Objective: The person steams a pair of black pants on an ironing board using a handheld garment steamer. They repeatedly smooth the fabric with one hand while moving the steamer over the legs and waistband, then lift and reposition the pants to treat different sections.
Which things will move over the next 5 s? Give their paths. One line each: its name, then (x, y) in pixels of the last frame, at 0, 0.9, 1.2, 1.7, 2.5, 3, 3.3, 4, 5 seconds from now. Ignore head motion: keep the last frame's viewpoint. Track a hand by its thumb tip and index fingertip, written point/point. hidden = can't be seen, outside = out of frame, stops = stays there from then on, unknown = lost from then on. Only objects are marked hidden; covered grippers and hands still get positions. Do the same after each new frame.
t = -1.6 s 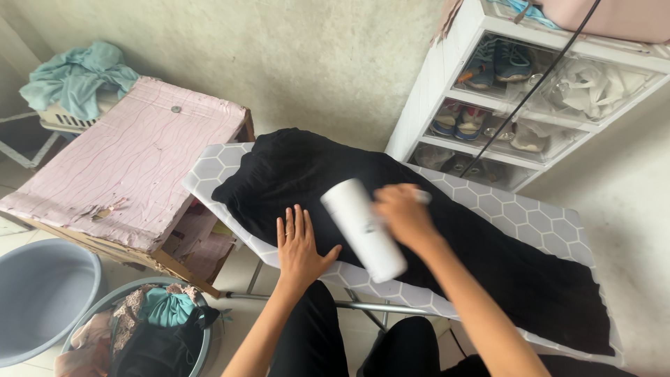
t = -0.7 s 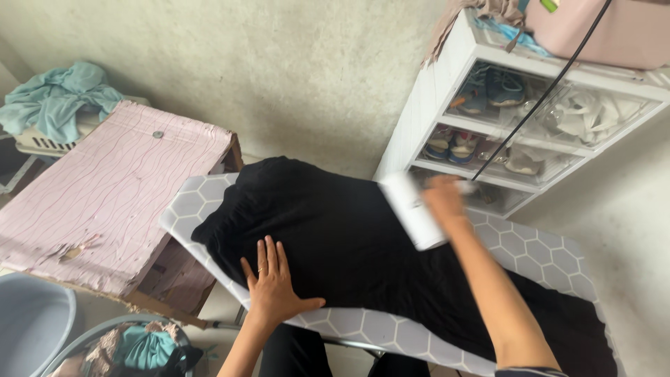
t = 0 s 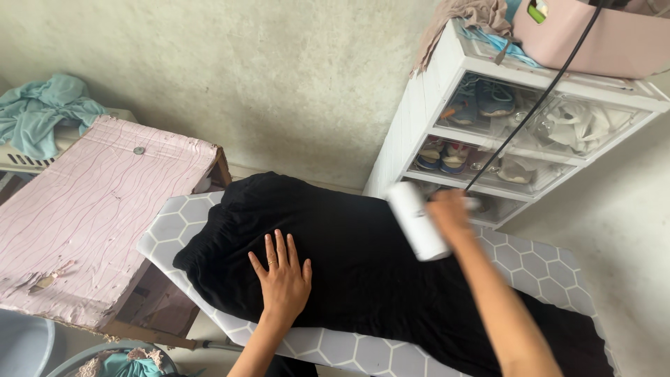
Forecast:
white handheld steamer (roller-shaped): (419, 221) (392, 201) (358, 237) (400, 257) (421, 282) (441, 310) (496, 327) (498, 323) (486, 277)
left hand: (307, 261)/(288, 236) (308, 261)/(285, 236) (303, 264)/(287, 238) (299, 263)/(293, 239) (303, 268)/(300, 244) (303, 268)/(300, 245) (317, 274)/(310, 249) (322, 281)/(317, 255) (314, 230)/(310, 209)
right hand: (429, 213)/(431, 212) (412, 202)/(411, 203) (384, 236)/(382, 235) (428, 259)/(421, 255) (449, 287)/(441, 278) (470, 322)/(464, 312) (531, 345)/(524, 334) (531, 337)/(525, 328) (513, 287)/(508, 282)

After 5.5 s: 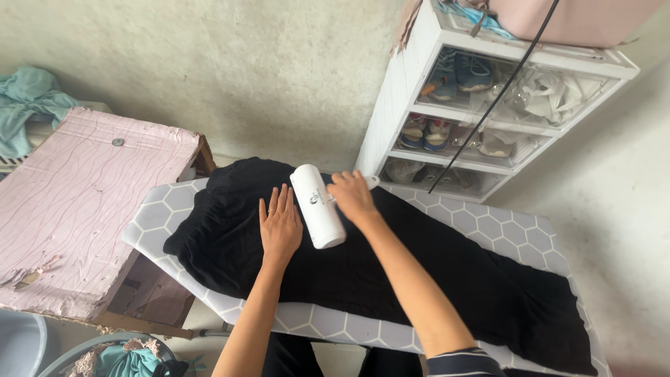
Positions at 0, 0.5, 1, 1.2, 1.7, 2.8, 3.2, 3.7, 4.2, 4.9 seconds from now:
white handheld steamer (roller-shaped): (318, 205) (413, 186) (386, 199) (384, 199) (384, 196) (479, 248) (330, 243) (485, 283) (445, 285) (423, 275)
left hand: (295, 208)/(287, 188) (306, 212)/(299, 187) (326, 182)/(326, 183) (322, 175)/(320, 179) (322, 178)/(326, 156) (299, 210)/(291, 191) (311, 232)/(310, 211) (328, 246)/(325, 223) (331, 250)/(331, 229) (399, 353)/(408, 309)
right hand: (338, 194)/(336, 193) (436, 202)/(431, 192) (413, 206)/(406, 197) (412, 206)/(405, 197) (411, 204)/(405, 194) (506, 253)/(503, 251) (359, 239)/(358, 238) (517, 291)/(511, 285) (471, 289)/(468, 283) (416, 303)/(427, 271)

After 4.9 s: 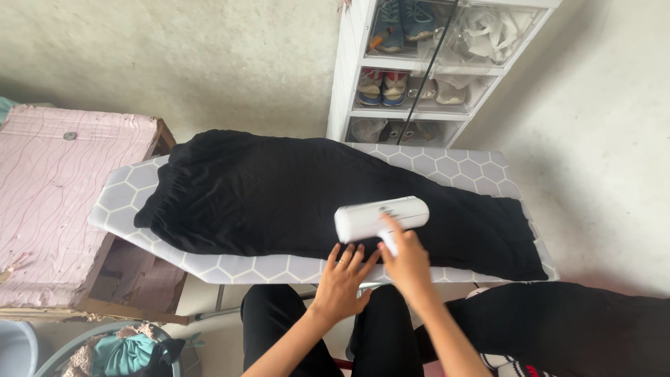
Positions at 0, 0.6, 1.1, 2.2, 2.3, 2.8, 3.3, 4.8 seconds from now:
white handheld steamer (roller-shaped): (382, 218) (369, 134) (369, 189) (411, 164) (420, 163) (438, 169) (404, 161) (472, 235)
black pants: (327, 201) (327, 201) (327, 201) (274, 228) (270, 229) (286, 214) (299, 220) (299, 220)
left hand: (370, 292)/(374, 252) (369, 293)/(367, 253) (362, 256)/(364, 255) (204, 281)/(211, 266) (227, 244)/(235, 233) (265, 157)/(259, 155) (268, 172)/(271, 162) (272, 210)/(266, 189)
right hand: (379, 244)/(385, 213) (363, 150)/(367, 119) (370, 211)/(366, 180) (406, 193)/(438, 168) (409, 192)/(445, 173) (418, 194)/(454, 172) (401, 202)/(429, 175) (488, 234)/(483, 215)

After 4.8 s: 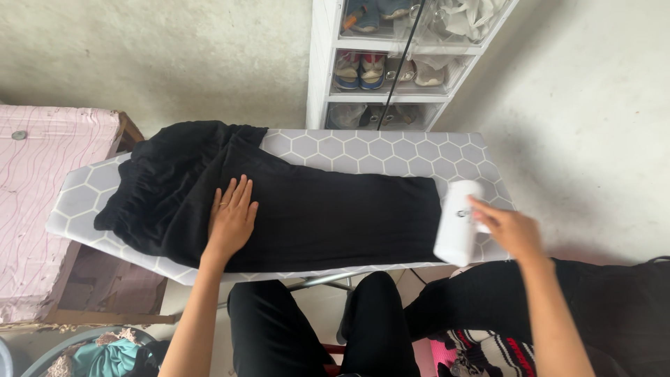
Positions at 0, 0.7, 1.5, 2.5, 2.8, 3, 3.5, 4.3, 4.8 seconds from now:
white handheld steamer (roller-shaped): (459, 221) (257, 220) (324, 225) (352, 192) (337, 210) (367, 187) (361, 210) (360, 208) (470, 201)
left hand: (256, 202)/(249, 180) (170, 203)/(188, 169) (272, 195)/(267, 175) (324, 244)/(274, 191) (324, 245)/(270, 189) (325, 248)/(270, 190) (341, 242)/(298, 187) (362, 253)/(335, 197) (335, 226)/(307, 177)
right hand: (475, 219)/(469, 201) (265, 203)/(252, 185) (332, 201)/(331, 196) (354, 170)/(358, 171) (342, 185)/(343, 188) (369, 166)/(375, 166) (372, 189)/(375, 190) (373, 185)/(379, 191) (499, 194)/(502, 202)

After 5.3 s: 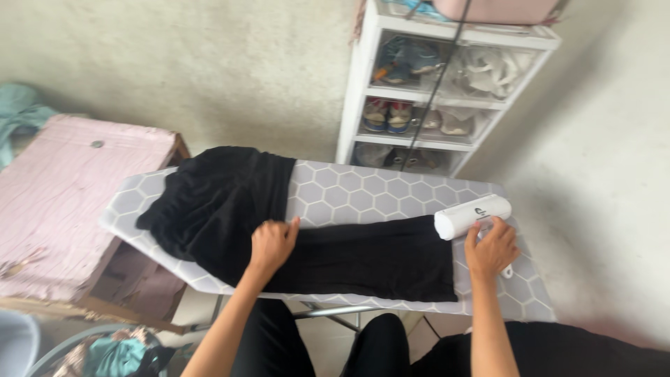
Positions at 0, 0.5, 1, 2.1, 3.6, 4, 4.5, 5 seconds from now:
white handheld steamer (roller-shaped): (473, 216) (471, 203) (469, 195) (469, 195) (554, 226) (586, 205) (573, 246) (450, 208)
black pants: (251, 225) (241, 234) (237, 211) (285, 209) (317, 232) (314, 220) (325, 217) (315, 216)
left hand: (298, 220)/(284, 239) (290, 290)/(278, 292) (288, 210)/(291, 208) (256, 261)/(277, 245) (320, 180)/(315, 173) (312, 168)/(306, 152) (399, 282)/(412, 241) (268, 188)/(256, 174)
right hand: (476, 226)/(493, 219) (460, 217)/(472, 194) (336, 245)/(329, 227) (471, 205)/(502, 188) (538, 259)/(545, 244) (545, 225)/(556, 230) (539, 273)/(551, 272) (440, 223)/(448, 216)

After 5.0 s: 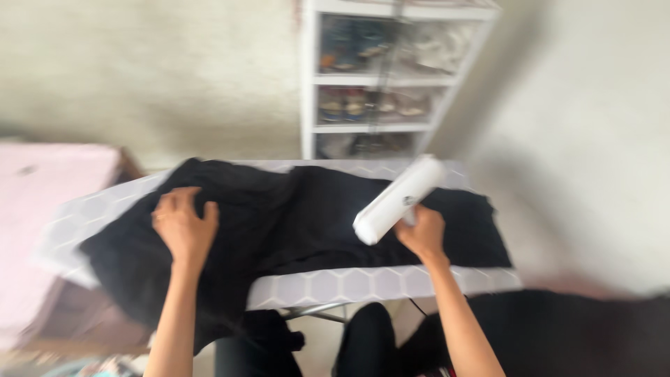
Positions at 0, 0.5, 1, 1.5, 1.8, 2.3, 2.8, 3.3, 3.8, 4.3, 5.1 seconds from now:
white handheld steamer (roller-shaped): (399, 199) (258, 171) (261, 185) (264, 194) (273, 179) (285, 175) (153, 264) (218, 189) (235, 174) (204, 189) (215, 187)
black pants: (267, 225) (269, 235) (269, 230) (258, 238) (261, 236) (268, 234) (258, 239) stops
left hand: (211, 203)/(196, 190) (112, 273)/(86, 267) (151, 186)/(133, 188) (132, 235)/(89, 245) (109, 227)/(90, 228) (107, 221)/(75, 210) (154, 280)/(104, 237) (157, 283)/(112, 232) (144, 297)/(95, 232) (143, 297)/(87, 235) (147, 292)/(96, 234)
right hand: (395, 214)/(403, 205) (274, 184)/(279, 175) (278, 180)/(280, 177) (292, 189)/(288, 184) (302, 181)/(298, 170) (317, 182)/(308, 167) (168, 229)/(167, 228) (228, 169)/(233, 164) (243, 158)/(245, 155) (210, 171)/(218, 167) (231, 165)/(233, 166)

